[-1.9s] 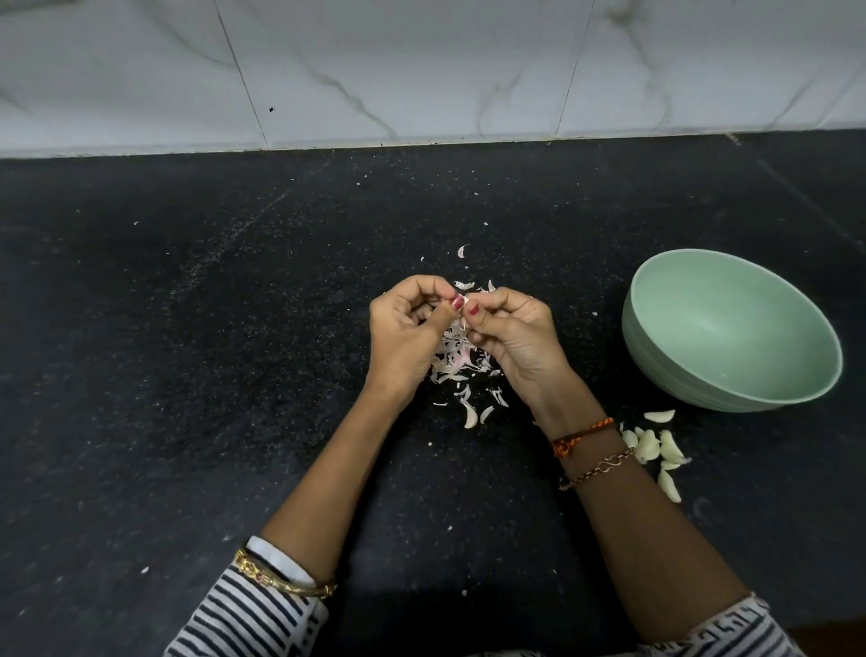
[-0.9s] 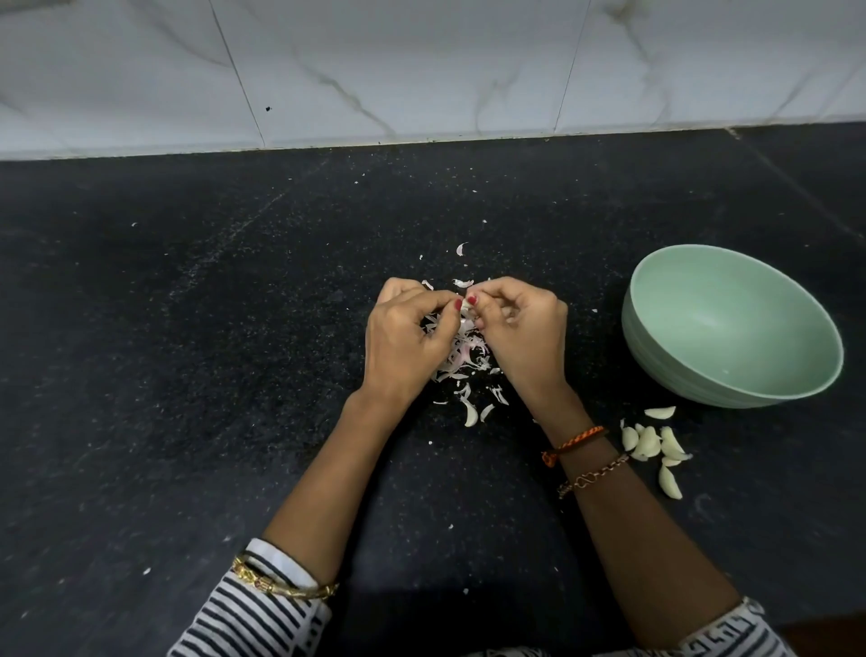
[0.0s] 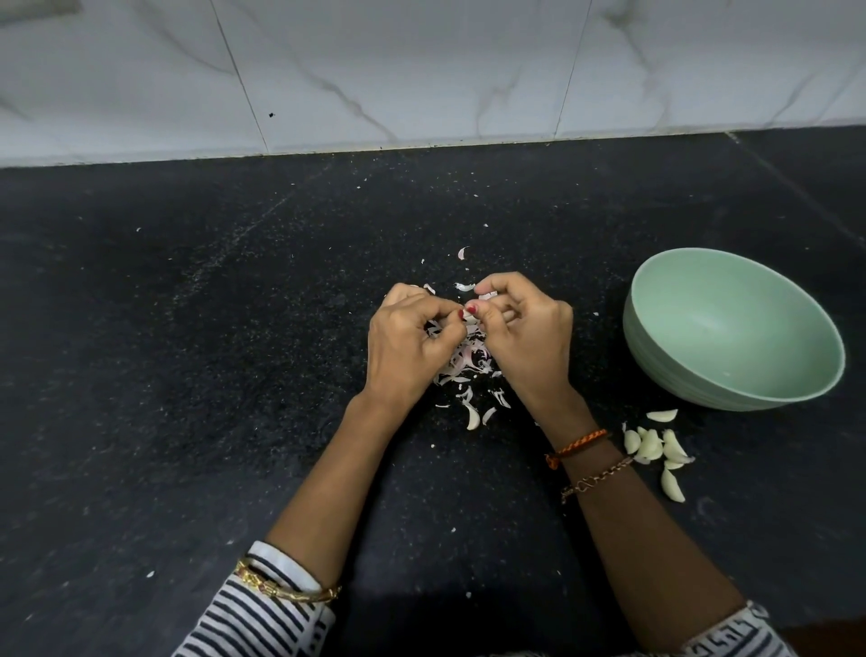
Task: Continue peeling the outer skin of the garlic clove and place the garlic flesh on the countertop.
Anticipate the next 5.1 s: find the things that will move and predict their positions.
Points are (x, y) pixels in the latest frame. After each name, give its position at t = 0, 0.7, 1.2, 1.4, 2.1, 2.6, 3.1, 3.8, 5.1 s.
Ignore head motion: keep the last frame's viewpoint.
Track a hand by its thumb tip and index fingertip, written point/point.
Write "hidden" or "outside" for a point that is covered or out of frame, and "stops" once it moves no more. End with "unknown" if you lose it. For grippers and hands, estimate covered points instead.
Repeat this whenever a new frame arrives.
small pale garlic clove: (468, 314) (468, 292) (457, 300) (460, 303) (455, 296) (464, 291) (464, 297) (475, 293) (458, 288)
left hand: (457, 308)/(457, 314) (455, 302)/(469, 300) (451, 280)/(454, 272) (452, 290)/(460, 294) (443, 284)/(450, 292) (442, 277)/(456, 284) (454, 284)/(450, 313) (439, 285)/(425, 340) (446, 282)/(434, 323)
right hand: (476, 293)/(479, 287) (477, 287)/(493, 243) (462, 291)/(470, 244) (462, 291)/(473, 239) (450, 300)/(449, 289) (473, 289)/(466, 294) (470, 289)/(466, 297) (474, 287)/(474, 288) (457, 285)/(452, 286)

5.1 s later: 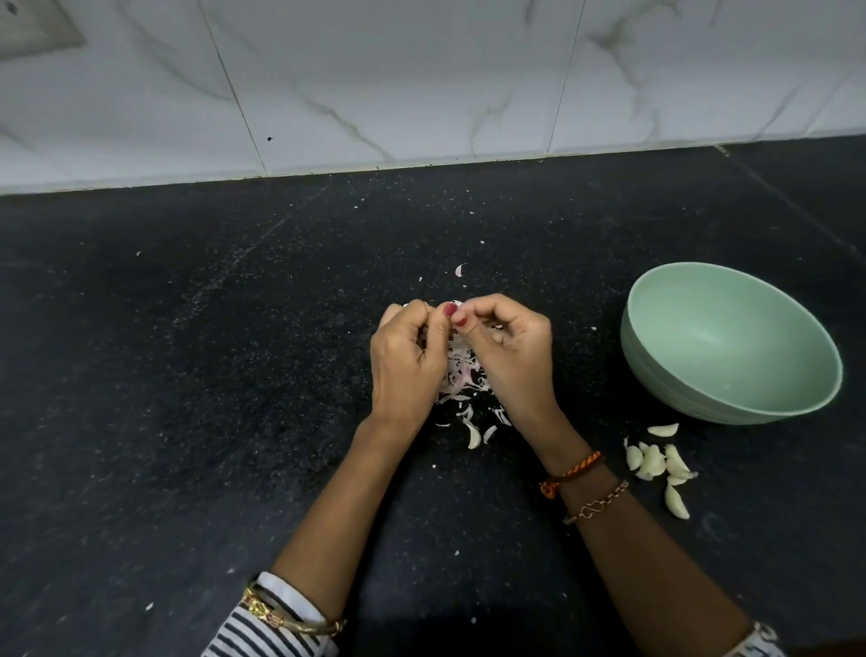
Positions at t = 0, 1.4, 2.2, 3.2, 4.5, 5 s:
small pale garlic clove: (456, 307) (458, 314) (457, 324) (520, 362) (697, 445) (697, 445)
left hand: (444, 302)/(432, 342) (445, 306)/(447, 298) (454, 321)/(458, 332) (450, 324)/(450, 326) (416, 323)/(425, 291) (403, 324)/(419, 308)
right hand: (454, 305)/(450, 306) (454, 319)/(467, 293) (452, 326)/(452, 317) (524, 336)/(515, 344) (505, 380)/(509, 331) (439, 368)/(435, 350)

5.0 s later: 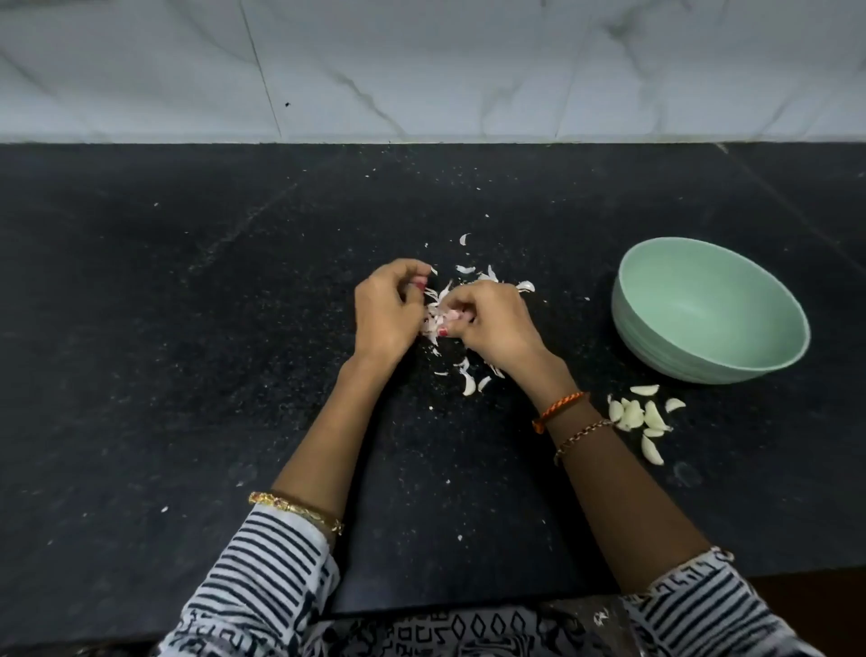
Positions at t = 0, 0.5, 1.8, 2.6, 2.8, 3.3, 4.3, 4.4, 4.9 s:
pinkish unpeeled garlic clove: (449, 318) (451, 273) (450, 269) (455, 264) (455, 266) (455, 261) (450, 265) (460, 257) (451, 270)
left hand: (408, 281)/(424, 268) (437, 271)/(447, 256) (445, 270)/(447, 255) (450, 266)/(445, 247) (448, 268)/(443, 254) (445, 266)/(441, 249) (450, 267)/(459, 265) (438, 261)/(447, 260) (442, 267)/(442, 257)
right hand: (439, 326)/(437, 309) (451, 280)/(460, 247) (467, 269)/(461, 269) (458, 264)/(457, 258) (454, 267)/(456, 259) (454, 268)/(458, 257) (449, 263)/(447, 255) (459, 262)/(458, 249) (446, 275)/(446, 262)

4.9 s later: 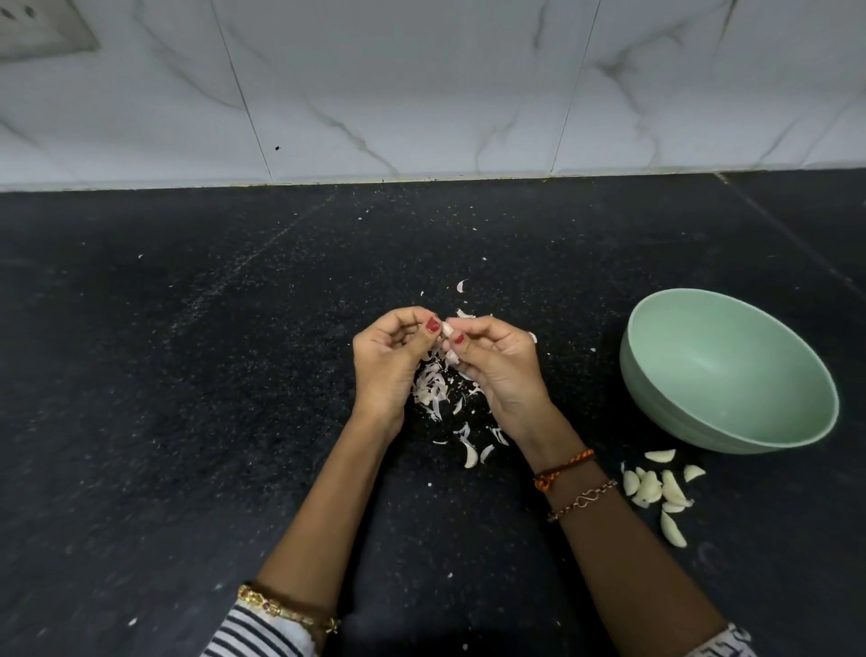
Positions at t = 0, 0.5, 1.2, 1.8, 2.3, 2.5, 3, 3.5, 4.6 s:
pinkish unpeeled garlic clove: (448, 331) (446, 334) (455, 321) (451, 326) (451, 326) (449, 321) (462, 303) (451, 310) (445, 313)
left hand: (439, 326)/(438, 318) (439, 329)/(437, 319) (438, 325)/(451, 317) (442, 329)/(452, 322) (444, 328)/(454, 319) (445, 330)/(457, 322) (426, 313)/(435, 307) (441, 317)/(435, 303) (425, 316)/(419, 304)
right hand: (443, 336)/(443, 324) (438, 338)/(445, 332) (462, 321)/(450, 311) (456, 324)/(450, 312) (451, 327)/(453, 325) (447, 324)/(452, 321) (458, 309)/(456, 302) (455, 311)/(449, 305) (443, 315)/(442, 313)

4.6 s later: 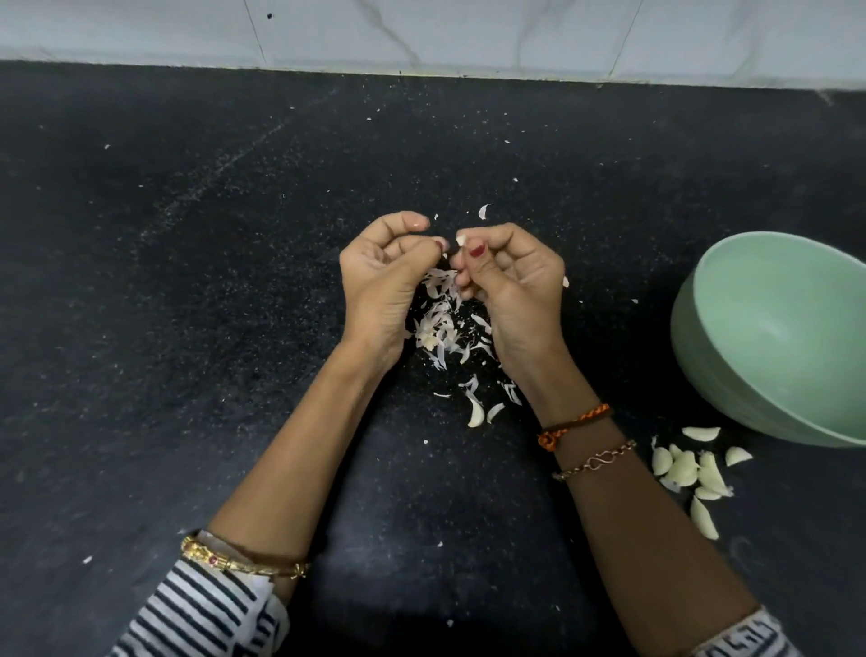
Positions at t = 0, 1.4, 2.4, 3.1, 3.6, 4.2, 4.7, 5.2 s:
pinkish unpeeled garlic clove: (461, 241) (467, 249) (463, 278) (457, 261) (451, 262) (470, 259) stops
left hand: (437, 244)/(431, 227) (462, 235)/(470, 284) (468, 253)/(447, 296) (448, 236)/(442, 279) (444, 232)/(445, 242) (464, 264)/(468, 243) (462, 266)/(459, 247) (471, 270)/(462, 249)
right hand: (459, 243)/(457, 241) (479, 232)/(474, 292) (459, 271)/(466, 300) (455, 247)/(471, 295) (453, 255)/(436, 282) (476, 262)/(470, 245) stops

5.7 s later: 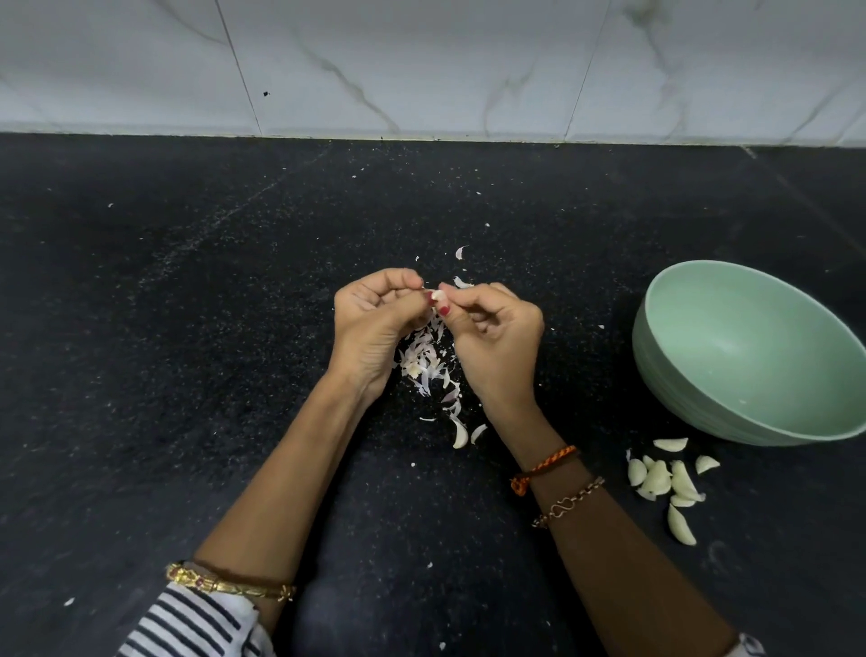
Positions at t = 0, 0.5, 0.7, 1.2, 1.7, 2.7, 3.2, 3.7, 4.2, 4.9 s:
pinkish unpeeled garlic clove: (438, 297) (439, 286) (443, 296) (453, 305) (449, 310) (456, 290) (448, 298) (454, 292) (442, 299) (441, 286)
left hand: (434, 300)/(426, 289) (429, 285)/(428, 269) (439, 293)/(435, 276) (443, 304)/(449, 292) (445, 308)/(448, 282) (427, 281)/(434, 275) (438, 290)/(452, 279) (445, 301)/(456, 297) (439, 303)/(436, 310) (431, 285)/(430, 273)
right hand: (438, 300)/(441, 279) (443, 296)/(438, 277) (446, 296)/(441, 285) (456, 295)/(454, 293) (453, 302)/(448, 298) (455, 292)/(456, 268) (449, 300)/(446, 284) (454, 295)/(449, 285) (441, 299)/(441, 274) (444, 290)/(440, 278)

